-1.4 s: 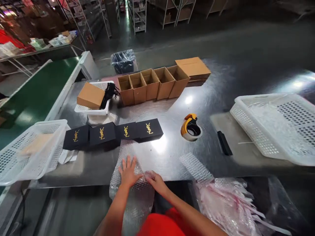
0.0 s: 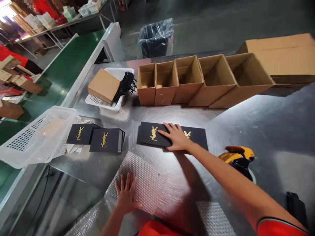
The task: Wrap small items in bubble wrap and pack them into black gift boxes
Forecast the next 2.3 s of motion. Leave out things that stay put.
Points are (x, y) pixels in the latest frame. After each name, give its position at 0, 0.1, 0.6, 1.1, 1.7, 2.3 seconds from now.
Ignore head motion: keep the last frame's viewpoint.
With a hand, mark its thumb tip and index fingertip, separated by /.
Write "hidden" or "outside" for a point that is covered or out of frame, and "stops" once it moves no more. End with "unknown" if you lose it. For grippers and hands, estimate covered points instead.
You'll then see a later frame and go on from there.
long bubble wrap sheet: (133, 193) (133, 194) (126, 191) (131, 185) (134, 185) (130, 181)
black gift box with gold logo: (190, 138) (202, 137) (199, 141) (199, 141) (199, 141) hidden
black gift box with gold logo: (154, 134) (163, 131) (170, 127) stops
black gift box with gold logo: (105, 140) (105, 140) (104, 140) (166, 122) (198, 128) (190, 129)
black gift box with gold logo: hidden hidden hidden (110, 139) (110, 139) (122, 135)
left hand: (138, 200)/(134, 179) (137, 201)/(134, 179) (136, 200)/(135, 175) (135, 198)/(135, 176) (135, 197)/(135, 177) (137, 189)/(138, 175)
right hand: (166, 148)/(158, 131) (176, 144)/(168, 127) (109, 159)/(101, 137) (168, 138)/(159, 116) (178, 147)/(171, 130) (128, 145)/(122, 127)

